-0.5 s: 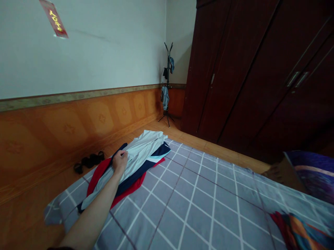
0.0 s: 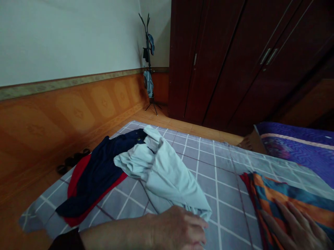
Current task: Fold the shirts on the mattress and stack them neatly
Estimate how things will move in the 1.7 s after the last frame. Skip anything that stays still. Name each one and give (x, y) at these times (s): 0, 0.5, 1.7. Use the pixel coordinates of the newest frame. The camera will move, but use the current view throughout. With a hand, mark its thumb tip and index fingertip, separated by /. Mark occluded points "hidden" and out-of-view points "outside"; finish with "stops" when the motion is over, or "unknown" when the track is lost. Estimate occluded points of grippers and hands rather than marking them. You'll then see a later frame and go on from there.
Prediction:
light gray T-shirt: (167, 174) (171, 184) (179, 196)
left hand: (202, 243)/(201, 242) (154, 179)/(155, 172) (158, 188)/(163, 186)

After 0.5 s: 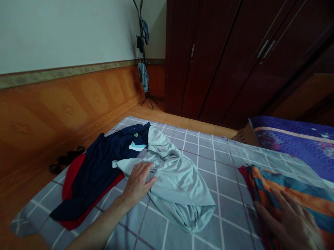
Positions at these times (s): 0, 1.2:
light gray T-shirt: (172, 181) (182, 192)
left hand: (155, 176)/(156, 168) (160, 186)/(164, 183)
right hand: (252, 203)/(260, 186) (227, 202)/(232, 189)

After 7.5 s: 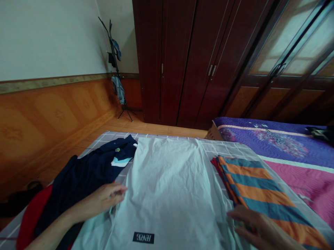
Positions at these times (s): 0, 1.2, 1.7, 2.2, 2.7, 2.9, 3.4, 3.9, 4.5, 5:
light gray T-shirt: (170, 201) (173, 176) (171, 177) (171, 178) (172, 179) (173, 178) (174, 183) stops
left hand: (127, 187)/(132, 182) (145, 136)/(141, 136) (143, 138)/(142, 137) (141, 135)/(140, 138) (141, 137)/(140, 138) (142, 136)/(141, 135) (163, 148)/(163, 142) (156, 143)/(153, 137) (165, 150)/(164, 142) (166, 161)/(165, 149)
right hand: (227, 210)/(223, 204) (206, 142)/(205, 144) (205, 141)/(206, 144) (205, 141)/(206, 143) (205, 143)/(206, 145) (205, 142)/(206, 143) (186, 151)/(187, 144) (189, 148)/(190, 141) (184, 153)/(185, 144) (188, 148)/(190, 141)

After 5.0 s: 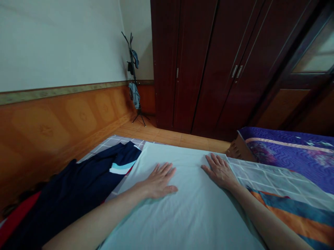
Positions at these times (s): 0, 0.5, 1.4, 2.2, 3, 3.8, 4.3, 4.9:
light gray T-shirt: (183, 208) (183, 208) (183, 208) (183, 208) (189, 231) (188, 227) (187, 227) (196, 221)
left hand: (171, 181)/(171, 164) (147, 198)/(146, 178) (96, 231)/(106, 203) outside/(98, 243) outside outside outside outside
right hand: (203, 167)/(206, 157) (203, 166)/(206, 156) (215, 197)/(214, 183) outside/(128, 247) unknown

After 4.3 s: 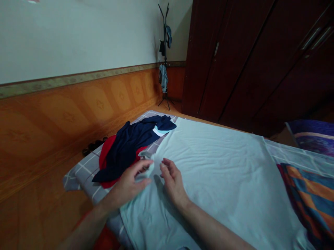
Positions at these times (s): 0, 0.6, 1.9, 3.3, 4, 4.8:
left hand: (149, 180)/(153, 166) (147, 210)/(156, 194) (124, 211)/(139, 207) (153, 154)/(159, 156) (160, 156)/(159, 153) (157, 165)/(162, 148)
right hand: (163, 165)/(162, 160) (169, 166)/(166, 161) (174, 164)/(174, 165) (171, 163)/(171, 165) (165, 171)/(164, 159) (162, 215)/(161, 211)

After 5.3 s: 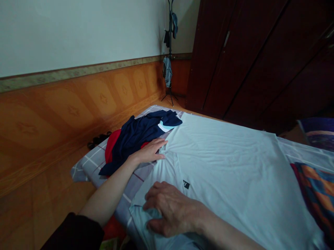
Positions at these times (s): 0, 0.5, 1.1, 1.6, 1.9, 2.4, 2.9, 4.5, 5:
light gray T-shirt: (224, 179) (222, 181) (216, 185) (201, 177) (203, 178) (202, 178) stops
left hand: (164, 157)/(169, 142) (180, 173)/(184, 155) (205, 204)/(221, 185) outside outside outside outside outside outside

